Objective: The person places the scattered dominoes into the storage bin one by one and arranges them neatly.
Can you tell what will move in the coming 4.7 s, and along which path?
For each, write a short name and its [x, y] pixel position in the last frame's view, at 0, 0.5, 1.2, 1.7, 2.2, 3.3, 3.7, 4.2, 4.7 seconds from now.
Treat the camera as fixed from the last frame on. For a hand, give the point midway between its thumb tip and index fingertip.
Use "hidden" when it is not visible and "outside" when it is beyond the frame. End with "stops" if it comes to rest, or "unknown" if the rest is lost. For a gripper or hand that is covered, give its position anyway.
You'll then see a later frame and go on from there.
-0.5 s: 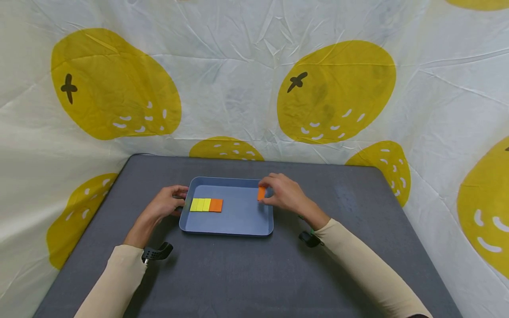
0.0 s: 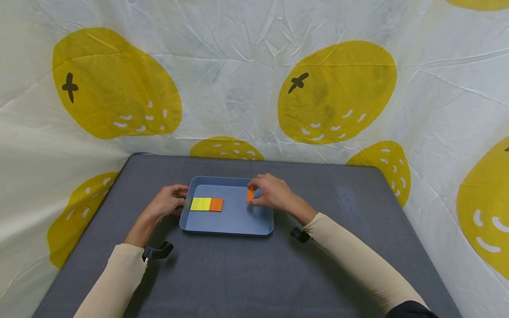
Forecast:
orange domino: [251, 195] [238, 199] [228, 203] stops
right hand: [254, 197] [241, 201] [231, 205] [229, 206] [229, 205] [254, 198] [266, 198] [282, 200] [296, 207]

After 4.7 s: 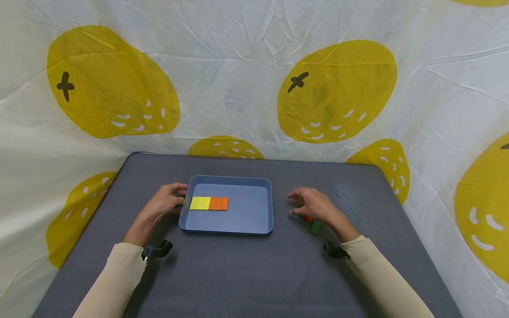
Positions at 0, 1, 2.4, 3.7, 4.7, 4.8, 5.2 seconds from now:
green domino: [304, 212] [304, 211] [300, 208] [267, 195] [241, 199] [239, 201] [233, 204]
right hand: [295, 207] [308, 211] [304, 209] [271, 198] [245, 202] [243, 203] [237, 205]

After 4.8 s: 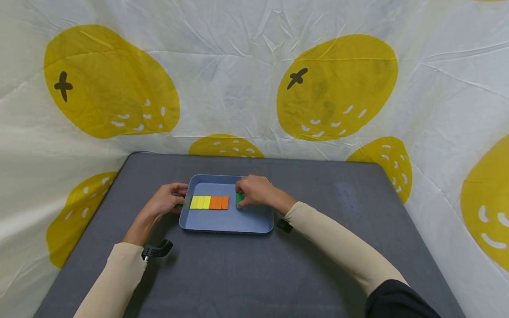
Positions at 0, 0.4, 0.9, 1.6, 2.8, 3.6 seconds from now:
right hand: [242, 201] [237, 204] [234, 204] [248, 199] [291, 203] [314, 220]

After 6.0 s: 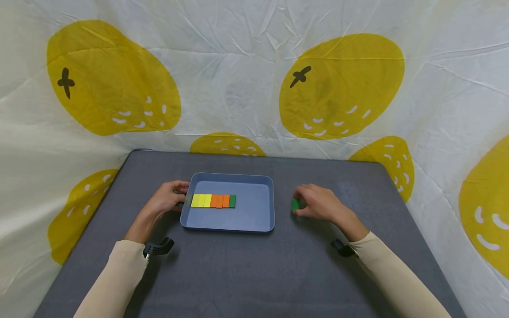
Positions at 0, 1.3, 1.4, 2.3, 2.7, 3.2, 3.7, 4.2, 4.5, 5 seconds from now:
green domino: [296, 205] [258, 195] [255, 195] [241, 199] stops
right hand: [300, 206] [261, 197] [259, 197] [244, 200] [243, 203] [241, 203] [243, 200] [259, 197] [269, 195] [286, 196]

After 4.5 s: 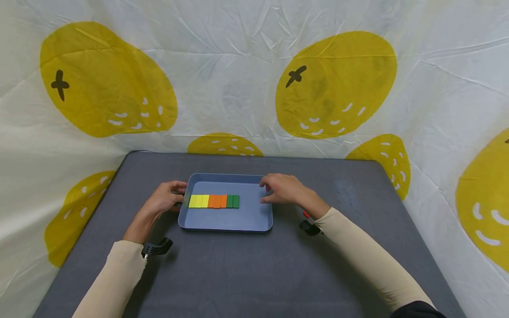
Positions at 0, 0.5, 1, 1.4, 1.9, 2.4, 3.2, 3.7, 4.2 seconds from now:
red domino: [306, 215] [306, 215] [306, 215] [307, 212] [308, 209] [305, 206] [290, 198] [278, 194] [268, 193]
right hand: [266, 196] [284, 196] [301, 204] [311, 209] [313, 210] [311, 210] [295, 201] [283, 198] [272, 196]

